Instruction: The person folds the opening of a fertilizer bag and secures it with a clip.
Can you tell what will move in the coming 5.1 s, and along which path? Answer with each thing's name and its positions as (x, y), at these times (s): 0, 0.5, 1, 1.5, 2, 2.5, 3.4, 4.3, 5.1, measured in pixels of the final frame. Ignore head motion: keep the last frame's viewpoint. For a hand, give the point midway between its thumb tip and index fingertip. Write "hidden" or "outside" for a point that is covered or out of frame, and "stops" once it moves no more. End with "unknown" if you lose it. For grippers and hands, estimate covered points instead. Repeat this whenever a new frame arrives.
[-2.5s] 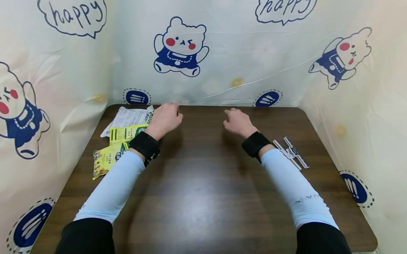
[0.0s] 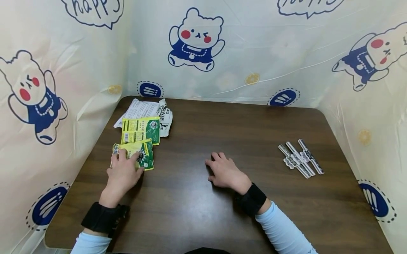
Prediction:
yellow and green fertilizer bag: (134, 155) (139, 158) (141, 158) (144, 158) (159, 158) (171, 156) (178, 152) (196, 147) (203, 145)
left hand: (134, 161) (141, 164) (130, 162) (137, 163) (151, 161) (163, 158) (171, 155) (191, 150) (187, 147)
right hand: (200, 170) (200, 170) (200, 170) (200, 170) (200, 170) (200, 170) (204, 168) (209, 163) (215, 159)

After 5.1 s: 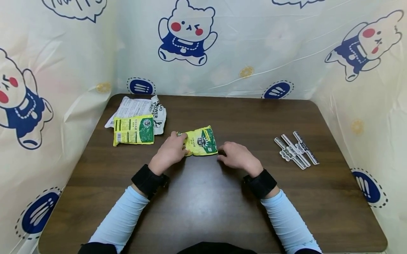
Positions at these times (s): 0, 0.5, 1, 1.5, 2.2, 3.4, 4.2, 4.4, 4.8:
yellow and green fertilizer bag: (198, 143) (204, 141) (211, 140) (217, 143) (217, 146) (214, 146) (212, 141) stops
left hand: (182, 145) (189, 146) (198, 150) (209, 159) (201, 135) (202, 132) stops
right hand: (211, 155) (216, 151) (221, 148) (227, 142) (227, 136) (223, 132) stops

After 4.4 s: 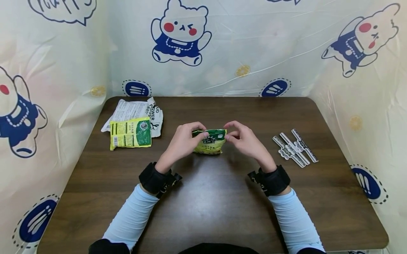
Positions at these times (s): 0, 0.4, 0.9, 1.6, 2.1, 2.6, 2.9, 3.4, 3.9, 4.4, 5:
left hand: (202, 133) (202, 134) (200, 132) (202, 141) (200, 140) (199, 140) (199, 141) (198, 141) (198, 141) (195, 141) (193, 141)
right hand: (219, 132) (220, 135) (217, 141) (216, 142) (216, 143) (217, 144) (217, 143) (216, 143) stops

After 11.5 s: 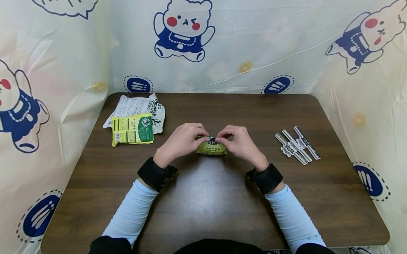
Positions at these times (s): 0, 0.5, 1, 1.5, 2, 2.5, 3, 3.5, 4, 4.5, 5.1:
long white patterned bag clip: (289, 150) (289, 150) (289, 150) (289, 150) (289, 150) (289, 150) (287, 149) (272, 142) (273, 142) (262, 140) (261, 140)

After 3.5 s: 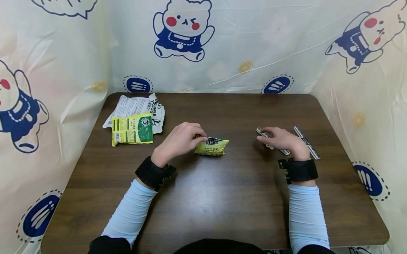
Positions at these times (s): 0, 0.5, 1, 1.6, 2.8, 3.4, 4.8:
long white patterned bag clip: (272, 142) (272, 142) (262, 139) (261, 140) (248, 138) (244, 140) (233, 142)
right hand: (253, 134) (257, 137) (251, 136) (251, 140) (243, 137) (239, 139) (228, 143)

